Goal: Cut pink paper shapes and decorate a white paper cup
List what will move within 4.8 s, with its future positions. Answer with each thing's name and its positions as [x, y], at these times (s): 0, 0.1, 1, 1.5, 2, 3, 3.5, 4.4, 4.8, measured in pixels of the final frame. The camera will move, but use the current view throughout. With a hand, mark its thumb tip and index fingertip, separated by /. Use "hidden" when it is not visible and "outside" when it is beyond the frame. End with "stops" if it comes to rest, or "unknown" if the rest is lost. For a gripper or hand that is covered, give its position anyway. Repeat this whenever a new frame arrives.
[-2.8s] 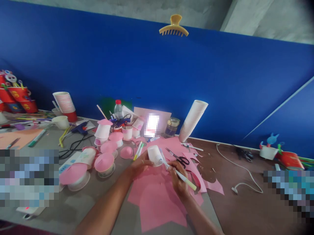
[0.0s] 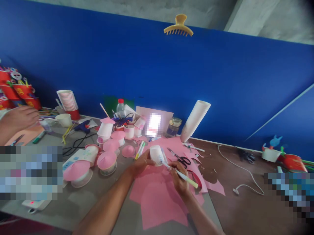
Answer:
white paper cup with blue drawing: [157, 155] [157, 155] [157, 155] [157, 154] [157, 154] [157, 154] [160, 154] [162, 151] [162, 151]
white marker pen with pale yellow end: [182, 175] [182, 175] [179, 175] [183, 175] [177, 174] [185, 172] [174, 169] stops
left hand: [156, 164]/[159, 152] [156, 164]/[159, 151] [156, 165]/[159, 151] [156, 164]/[158, 152] [156, 165]/[159, 151] [156, 162]/[160, 150] [157, 160]/[162, 150] [158, 156]/[160, 151] [160, 159]/[160, 150]
right hand: [172, 168]/[169, 167] [172, 169]/[170, 168] [169, 167]/[167, 165] [172, 168]/[170, 168] [168, 166]/[166, 163] [179, 162]/[175, 156] [171, 164]/[172, 155] stops

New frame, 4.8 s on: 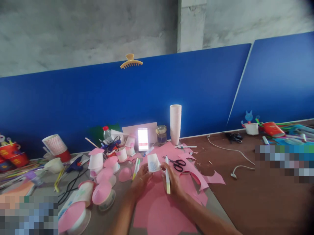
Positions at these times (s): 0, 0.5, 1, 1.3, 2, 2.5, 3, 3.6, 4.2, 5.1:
white paper cup with blue drawing: [154, 163] [154, 162] [153, 163] [154, 165] [154, 166] [153, 169] [155, 171] stops
white marker pen with pale yellow end: [167, 176] [167, 175] [167, 175] [167, 174] [167, 176] [167, 175] [177, 167] stops
left hand: [153, 172]/[153, 163] [154, 172]/[153, 163] [155, 171]/[152, 161] [157, 172]/[146, 158] [157, 173]/[149, 160] [156, 173]/[146, 161] [159, 175]/[152, 164] stops
right hand: [164, 174]/[162, 164] [164, 175]/[161, 164] [163, 174]/[161, 164] [164, 174]/[161, 163] [165, 175]/[161, 164] [165, 174]/[162, 164] [172, 164]/[166, 165] [167, 163]/[169, 167] stops

